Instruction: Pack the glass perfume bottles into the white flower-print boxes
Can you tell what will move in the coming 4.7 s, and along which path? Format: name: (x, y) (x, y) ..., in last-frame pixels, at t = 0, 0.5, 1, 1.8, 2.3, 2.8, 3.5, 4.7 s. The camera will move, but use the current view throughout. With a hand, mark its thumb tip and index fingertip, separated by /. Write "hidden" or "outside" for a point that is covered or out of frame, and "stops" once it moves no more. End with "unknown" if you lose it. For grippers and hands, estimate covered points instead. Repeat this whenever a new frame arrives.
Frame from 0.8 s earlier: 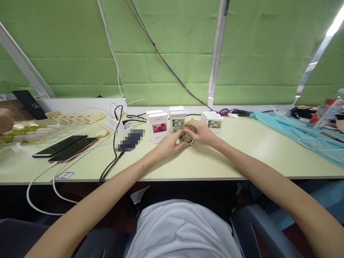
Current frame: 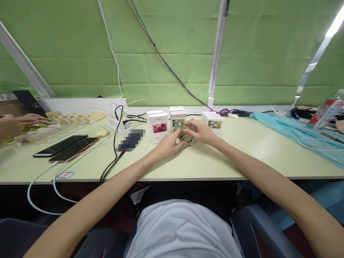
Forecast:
white box with green and white flower print: (178, 122) (178, 122) (178, 122) (178, 122) (178, 122) (178, 122) (178, 122) (178, 114)
left hand: (186, 142)/(185, 134) (185, 141)/(183, 133) (182, 134)/(180, 130) (155, 116)/(155, 113) (156, 117)/(155, 115) (157, 118)/(156, 116) (172, 118)/(174, 113) (174, 105)/(178, 104)
right hand: (184, 130)/(184, 128) (200, 112)/(200, 115) (207, 110)/(206, 112) (204, 113)/(202, 115) (209, 116)/(206, 114) (209, 117)/(205, 117) (205, 118)/(202, 118) (203, 119)/(200, 120)

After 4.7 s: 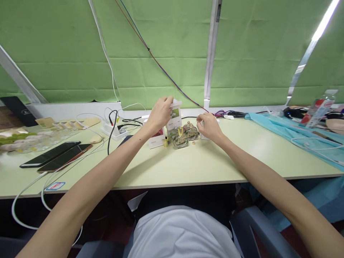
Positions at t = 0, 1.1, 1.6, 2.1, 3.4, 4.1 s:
white box with orange flower print: hidden hidden hidden (172, 113) (166, 100) (181, 87)
white box with green and white flower print: (174, 118) (175, 128) stops
left hand: (169, 109)/(174, 108) (173, 119)/(175, 119) (175, 109)/(173, 111) (171, 112)/(170, 115) (166, 92)/(169, 93) (177, 81)/(178, 75)
right hand: (199, 122)/(196, 123) (199, 123)/(196, 124) (198, 124)/(195, 125) (197, 125)/(194, 126) (197, 126)/(194, 127) (194, 116)/(192, 117)

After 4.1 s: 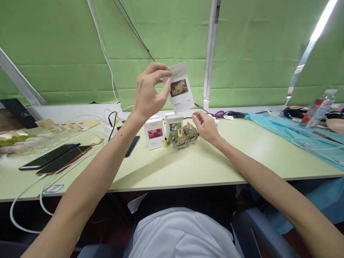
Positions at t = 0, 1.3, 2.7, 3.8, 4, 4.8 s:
glass perfume bottle with gold cap: (180, 141) (180, 141) (180, 141) (183, 140) (184, 139) (187, 133)
white box with orange flower print: (180, 88) (176, 128) (170, 143) (172, 144) stops
left hand: (176, 82)/(177, 77) (173, 116)/(167, 110) (171, 130)/(168, 136) (177, 136)/(170, 135) (178, 137)/(172, 135) (179, 137)/(173, 134)
right hand: (194, 117)/(192, 118) (177, 138)/(180, 123) (184, 130)/(182, 127) (180, 143)/(177, 128) (181, 143)/(177, 128) (186, 132)/(186, 119)

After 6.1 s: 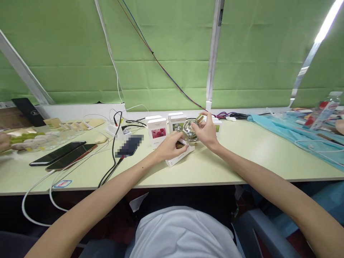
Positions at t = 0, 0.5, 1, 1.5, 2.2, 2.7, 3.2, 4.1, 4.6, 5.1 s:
left hand: (187, 145)/(184, 143) (185, 142)/(182, 141) (185, 140)/(182, 139) stops
right hand: (193, 123)/(199, 115) (189, 128)/(195, 121) (187, 130)/(194, 123) (186, 131)/(193, 125) stops

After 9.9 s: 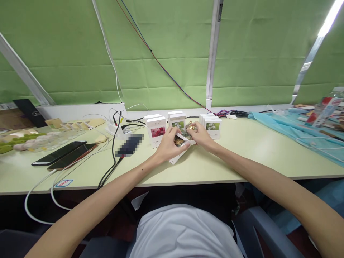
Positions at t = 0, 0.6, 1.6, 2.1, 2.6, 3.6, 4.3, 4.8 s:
right hand: (186, 129)/(189, 128) (185, 130)/(189, 128) (185, 130)/(189, 129) (185, 129)/(189, 128) (184, 130)/(189, 127) (183, 130)/(185, 121) (184, 128)/(191, 126) (184, 130)/(192, 128)

